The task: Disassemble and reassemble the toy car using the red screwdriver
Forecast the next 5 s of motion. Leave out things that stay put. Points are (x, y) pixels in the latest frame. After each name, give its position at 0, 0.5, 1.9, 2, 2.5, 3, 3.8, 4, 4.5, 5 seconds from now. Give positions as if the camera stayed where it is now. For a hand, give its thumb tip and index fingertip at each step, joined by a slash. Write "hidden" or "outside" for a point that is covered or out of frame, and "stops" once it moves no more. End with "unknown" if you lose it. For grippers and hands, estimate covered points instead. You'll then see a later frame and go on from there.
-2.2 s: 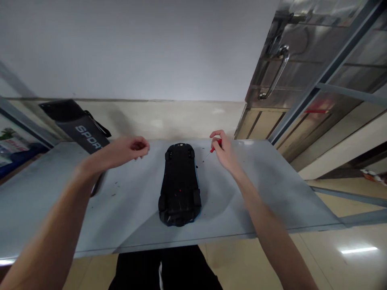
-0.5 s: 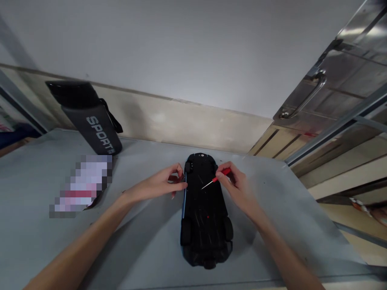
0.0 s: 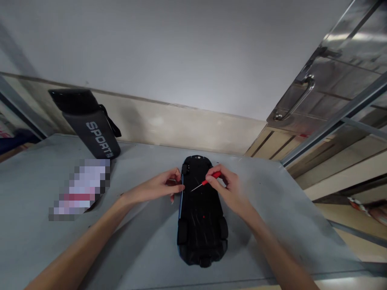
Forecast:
red screwdriver: (206, 181) (191, 180) (190, 182) (192, 181) stops
left hand: (189, 188)/(178, 185) (186, 187)/(186, 176) (187, 188)/(185, 182) stops
right hand: (207, 177)/(206, 179) (186, 176)/(188, 181) (190, 180)/(184, 180) (188, 179)/(186, 180) (190, 180)/(186, 179) (190, 181)/(186, 178) (189, 182)/(184, 180) (191, 182)/(186, 179) (189, 181)/(186, 180) (191, 179)/(186, 177)

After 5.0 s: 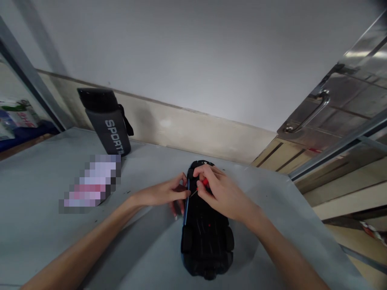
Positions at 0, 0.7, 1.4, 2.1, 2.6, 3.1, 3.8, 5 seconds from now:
red screwdriver: (201, 185) (201, 187) (200, 187) (201, 188) (200, 187) (206, 189) (232, 203) (232, 203)
left hand: (194, 194)/(194, 186) (195, 194)/(192, 188) (195, 193)/(193, 188) (195, 193)/(191, 190) (194, 192)/(193, 188) (195, 193)/(187, 190) (195, 190)/(186, 190) (186, 177)/(185, 178)
right hand: (200, 184)/(195, 182) (199, 185)/(195, 184) (199, 185)/(194, 185) (196, 187)/(196, 187) (198, 185)/(196, 186) (207, 186)/(203, 180) (231, 195)/(227, 194) (227, 183)/(223, 181)

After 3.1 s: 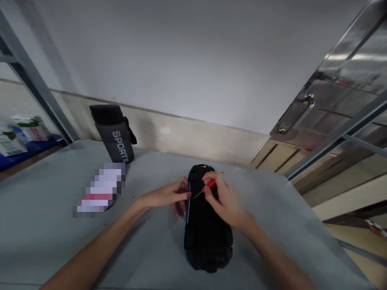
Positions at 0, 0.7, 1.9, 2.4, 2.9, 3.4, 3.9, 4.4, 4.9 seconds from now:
red screwdriver: (205, 188) (231, 202) (231, 203) (231, 203) (231, 203) (231, 203) (231, 203) hidden hidden
left hand: (196, 194)/(188, 192) (196, 192)/(188, 192) (187, 180)/(186, 182) (186, 181)/(187, 183) (187, 182)/(187, 183) (186, 181)/(187, 182) (188, 178)/(188, 177) (192, 188)/(195, 168) (196, 187)/(196, 166)
right hand: (206, 187)/(202, 181) (230, 195)/(227, 195) (226, 184)/(222, 183) (226, 184)/(223, 184) (226, 184)/(223, 184) (226, 185)/(223, 185) (226, 185)/(223, 184) (191, 174)/(200, 165) (193, 174)/(201, 165)

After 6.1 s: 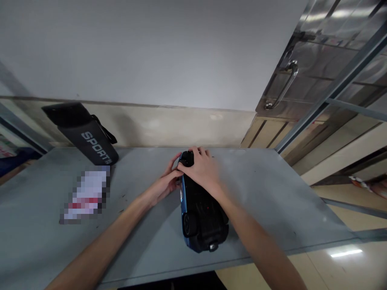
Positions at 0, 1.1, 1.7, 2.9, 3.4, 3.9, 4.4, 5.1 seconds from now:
red screwdriver: hidden (222, 187) (181, 172) (178, 178) (180, 180) (177, 177) (177, 181) (179, 179)
right hand: (181, 163)/(188, 153) (217, 176)/(219, 177) (179, 171)/(183, 172) (177, 178)/(179, 185) (181, 179)/(177, 184) (172, 177)/(172, 179) (176, 177)/(172, 179) (177, 178)/(177, 185)

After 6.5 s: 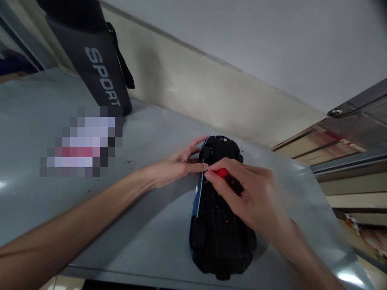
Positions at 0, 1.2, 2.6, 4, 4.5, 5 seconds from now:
right hand: (209, 172)/(212, 184) (214, 168)/(214, 173) (219, 174)/(211, 176) (218, 172)/(215, 179) (220, 175)/(213, 181) (211, 175)/(210, 182)

